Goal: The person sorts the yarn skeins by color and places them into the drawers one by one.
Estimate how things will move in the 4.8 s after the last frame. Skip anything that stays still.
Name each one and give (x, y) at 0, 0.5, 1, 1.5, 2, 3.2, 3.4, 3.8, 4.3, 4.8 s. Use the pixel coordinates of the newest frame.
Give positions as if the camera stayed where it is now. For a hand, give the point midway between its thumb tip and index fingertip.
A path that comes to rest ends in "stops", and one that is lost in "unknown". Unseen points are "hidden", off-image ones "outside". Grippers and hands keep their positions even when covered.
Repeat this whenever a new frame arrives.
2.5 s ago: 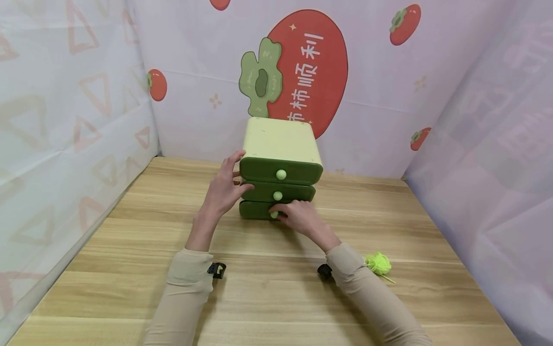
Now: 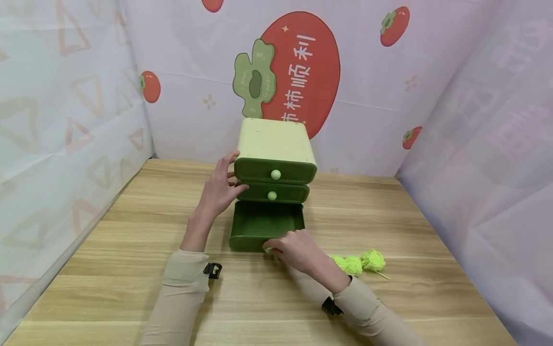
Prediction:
neon yellow-green two-lobed yarn skein: (346, 264) (346, 264) (346, 264) (346, 264) (346, 264) (347, 264) (347, 263) (347, 258) (341, 249) (328, 240)
right hand: (266, 253) (273, 251) (304, 246) (334, 252) (343, 261) (346, 267) (346, 265) (347, 259) (342, 250) (330, 243)

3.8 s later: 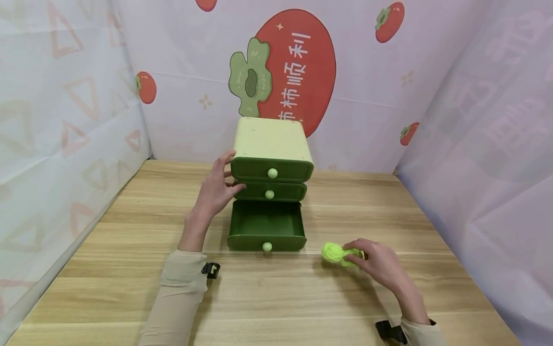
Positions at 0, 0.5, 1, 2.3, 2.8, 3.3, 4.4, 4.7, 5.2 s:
neon yellow-green two-lobed yarn skein: (342, 255) (336, 246) (324, 237) (294, 224) (272, 220) (258, 219) (255, 231) stops
right hand: (345, 256) (340, 247) (328, 241) (297, 227) (274, 222) (259, 222) (255, 224) (263, 221) (287, 222)

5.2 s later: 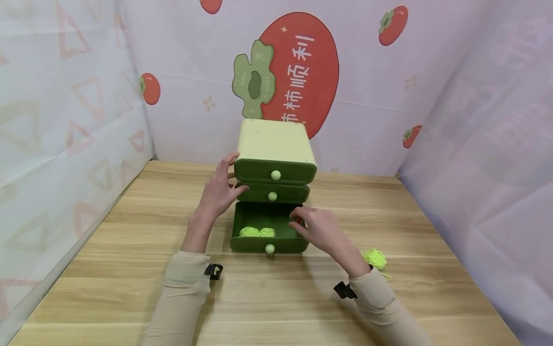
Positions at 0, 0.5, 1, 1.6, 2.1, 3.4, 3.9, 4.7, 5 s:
neon yellow-green yarn skein with loose strand: (374, 259) (374, 259) (374, 259) (374, 259) (374, 259) (375, 259) (372, 256) (348, 239) (336, 231)
right hand: (290, 224) (318, 227) (343, 233) (357, 240) (368, 245) (374, 263) (371, 259) (348, 242) (337, 237)

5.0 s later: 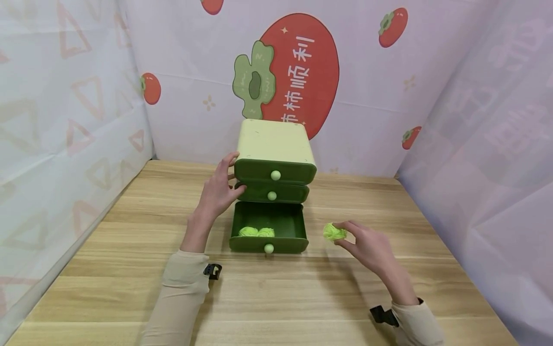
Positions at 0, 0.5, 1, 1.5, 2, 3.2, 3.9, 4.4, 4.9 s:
neon yellow-green yarn skein with loose strand: (335, 232) (320, 225) (306, 221) (292, 214) (284, 212) (297, 213) stops
right hand: (336, 237) (322, 229) (307, 224) (292, 217) (285, 217) (286, 219) (276, 223) (266, 244) (263, 254)

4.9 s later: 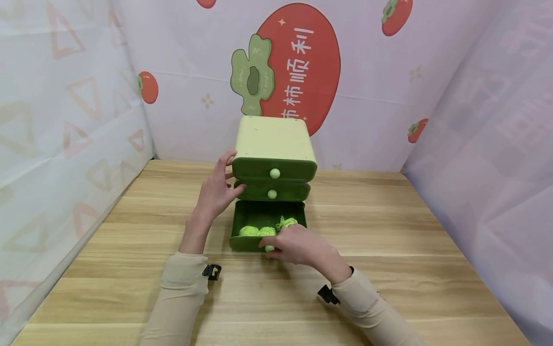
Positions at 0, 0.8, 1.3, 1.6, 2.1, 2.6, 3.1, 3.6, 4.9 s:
dark green bottom drawer with round knob: (269, 235) (269, 231) (271, 224) (271, 222) (271, 213) (271, 209) stops
right hand: (263, 255) (268, 246) (270, 235) (270, 230) (269, 220) (269, 215) stops

